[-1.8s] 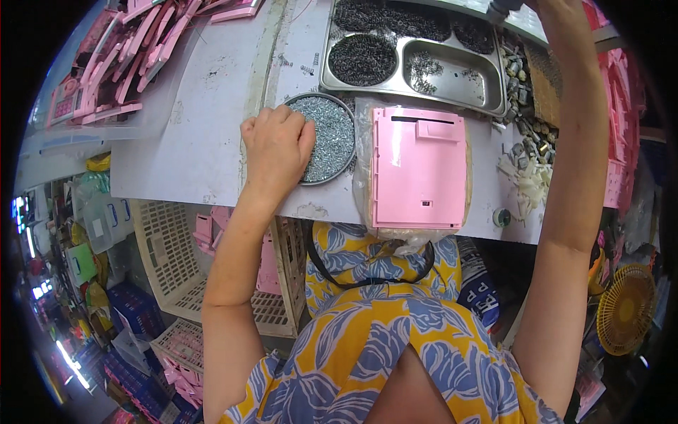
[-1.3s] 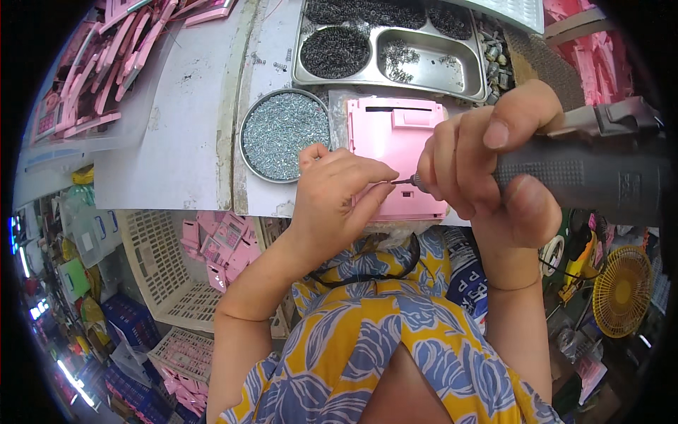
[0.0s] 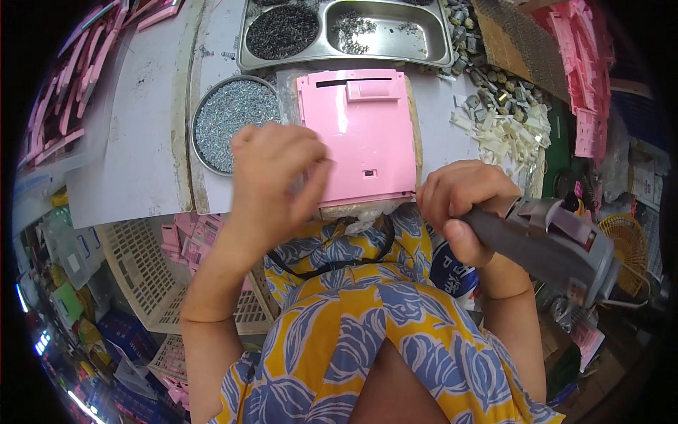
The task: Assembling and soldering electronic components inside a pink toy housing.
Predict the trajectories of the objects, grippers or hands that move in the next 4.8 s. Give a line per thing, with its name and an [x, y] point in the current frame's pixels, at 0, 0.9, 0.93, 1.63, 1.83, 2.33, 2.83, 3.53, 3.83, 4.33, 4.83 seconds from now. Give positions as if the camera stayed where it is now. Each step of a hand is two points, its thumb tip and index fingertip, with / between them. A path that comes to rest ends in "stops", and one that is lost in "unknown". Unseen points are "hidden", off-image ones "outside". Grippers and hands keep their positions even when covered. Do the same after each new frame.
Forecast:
grey electric screwdriver: [535, 244] [566, 140] [561, 138] [573, 170] [569, 160] [541, 45] [508, 11] outside outside outside [343, 27]
left hand: [324, 162]/[321, 157] [251, 136]/[243, 129] [248, 143]/[241, 137] [372, 171]/[372, 165] [375, 177]/[376, 170] [244, 135]/[239, 134] [298, 128]/[288, 127] [254, 132]/[246, 121] [240, 119]/[234, 125] [306, 129]/[299, 124] [278, 131]/[267, 114]
right hand: [442, 229]/[452, 205] [495, 133]/[499, 100] [485, 125]/[492, 97] [566, 226]/[540, 141] [544, 218]/[518, 136] [477, 34]/[467, 11] [439, 19]/[440, 10] [328, 13]/outside [286, 32]/[298, 21] [283, 36]/[273, 20] [275, 85]/[295, 60]

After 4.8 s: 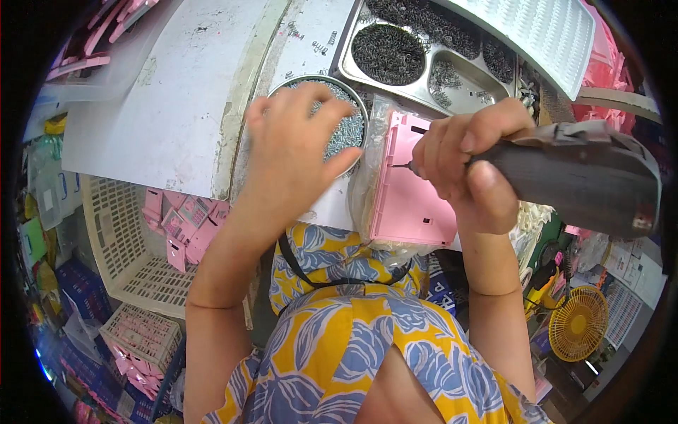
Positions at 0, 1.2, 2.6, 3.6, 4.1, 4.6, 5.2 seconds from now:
closed pink toy housing: [418, 183] [418, 183] [223, 249] hidden hidden hidden hidden
grey electric screwdriver: [551, 178] [557, 315] [546, 304] hidden hidden hidden hidden
open pink housing with circuit board: hidden hidden hidden [376, 4] [428, 195] [406, 182] [414, 182]
left hand: [353, 151]/[351, 130] [382, 225]/[388, 218] [197, 268]/[208, 256] [225, 57]/outside [387, 243]/[399, 232] [375, 243]/[374, 238] [416, 274]/[438, 260]
right hand: [479, 170]/[475, 140] [532, 322]/[534, 260] [578, 327]/[591, 282] [367, 248]/[411, 143] [467, 192]/[453, 206] [468, 185]/[485, 197] [466, 308]/[466, 295]

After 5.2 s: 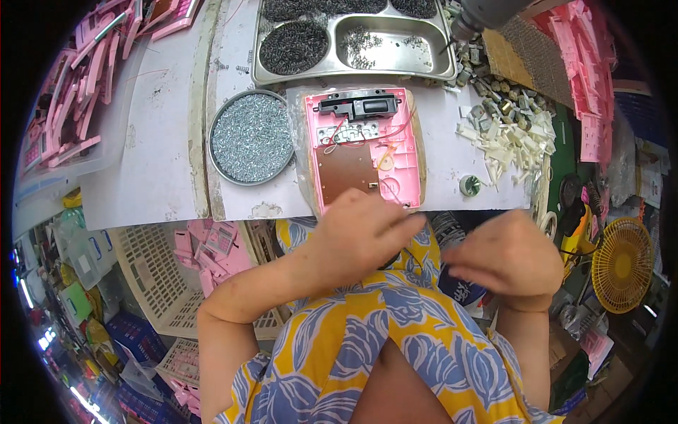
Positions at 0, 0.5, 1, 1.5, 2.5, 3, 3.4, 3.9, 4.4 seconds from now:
small round black speaker: hidden hidden hidden hidden [398, 169] [393, 191] stops
left hand: [397, 245]/[413, 225] [336, 217]/[332, 211] [337, 266]/[337, 256] [336, 228]/[336, 216] [337, 225]/[337, 212] [335, 226]/[334, 211] [335, 226]/[334, 212] [335, 209]/[338, 193] [409, 44]/[404, 39]
right hand: [457, 273]/[455, 257] [387, 230]/[383, 202] [342, 225]/[344, 213] outside [412, 163]/[412, 148] [400, 195]/[408, 186] [396, 197]/[401, 184] [469, 138]/[463, 118] [481, 135]/[480, 116]

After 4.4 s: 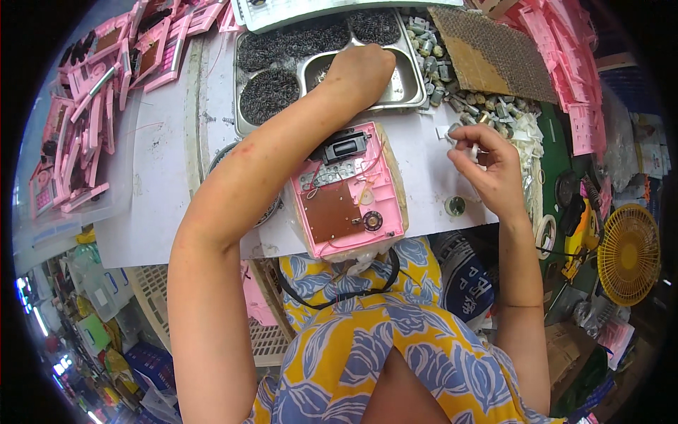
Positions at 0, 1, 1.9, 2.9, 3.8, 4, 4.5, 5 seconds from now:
white plastic latch: [474, 152] [417, 147] [445, 214] hidden hidden hidden [375, 204] [375, 204]
small metal coil spring: hidden [387, 147] [424, 212] hidden hidden hidden hidden hidden
small metal motor: hidden hidden hidden hidden [436, 158] [442, 190] [507, 154] [492, 185]
left hand: [380, 72]/[375, 67] [351, 152]/[373, 150] [365, 195]/[357, 190] [359, 228]/[362, 217] [429, 187]/[426, 187] [432, 215]/[418, 209] [471, 57]/[458, 50] [476, 36]/[470, 29]
right hand: [456, 154]/[453, 136] [408, 156]/[407, 120] [446, 226]/[440, 198] [387, 202]/[375, 184] [442, 173]/[448, 145] [448, 214]/[441, 169] [504, 171]/[499, 136] [489, 201]/[488, 172]

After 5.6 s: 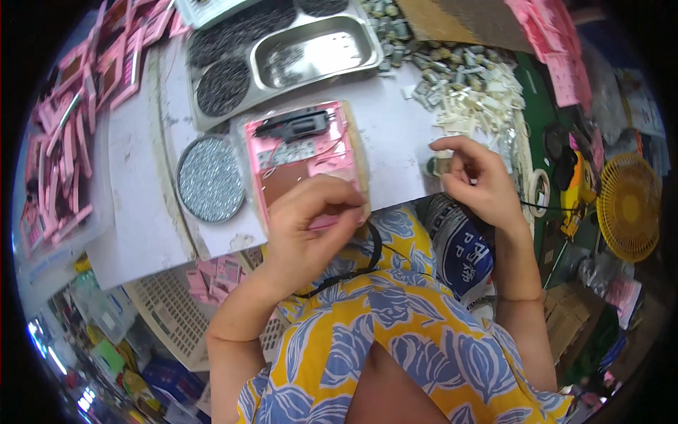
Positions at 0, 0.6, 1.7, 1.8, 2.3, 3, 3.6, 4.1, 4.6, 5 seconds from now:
small metal motor: [443, 163] [373, 193] [395, 184] [398, 169] [340, 149] [300, 155] [324, 154] [334, 143] stops
left hand: [355, 211]/[357, 198] [362, 217]/[348, 187] [332, 177]/[328, 162] [335, 150]/[329, 142] [290, 174]/[281, 168] [295, 154]/[289, 143] [280, 177]/[263, 167] [328, 166]/[337, 163] [300, 159]/[300, 151] [324, 160]/[319, 151]
right hand: [445, 181]/[432, 152] [378, 216]/[362, 174] [402, 195]/[394, 176] [406, 180]/[402, 157] [351, 159]/[346, 140] [314, 155]/[312, 145] [335, 157]/[336, 149] [348, 165]/[338, 154] [588, 169]/[584, 168] [607, 223]/[599, 224]

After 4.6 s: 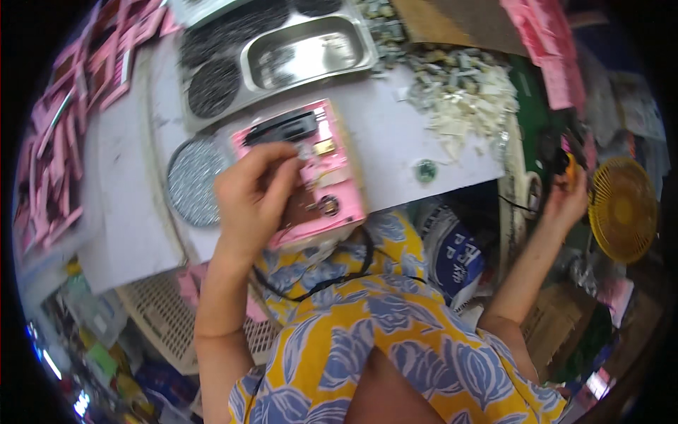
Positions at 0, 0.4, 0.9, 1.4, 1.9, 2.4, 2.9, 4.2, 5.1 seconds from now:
black-handled soldering iron: hidden hidden [448, 173] [420, 171] [431, 172] [438, 167] [436, 168] [416, 172] [421, 172]
left hand: [291, 163]/[290, 155] [315, 164]/[310, 154] [324, 162]/[318, 156] [323, 161]/[318, 155] [323, 161]/[317, 152] [325, 161]/[316, 154] [323, 161]/[317, 156] [325, 151]/[319, 147] [327, 150]/[319, 147]
right hand: [580, 170]/[576, 169] [599, 223]/[591, 224] [460, 179]/[465, 158] [417, 180]/[419, 165] [435, 186]/[437, 167] [443, 183]/[447, 163] [439, 184]/[443, 165] [412, 183]/[415, 168] [417, 185]/[419, 169]

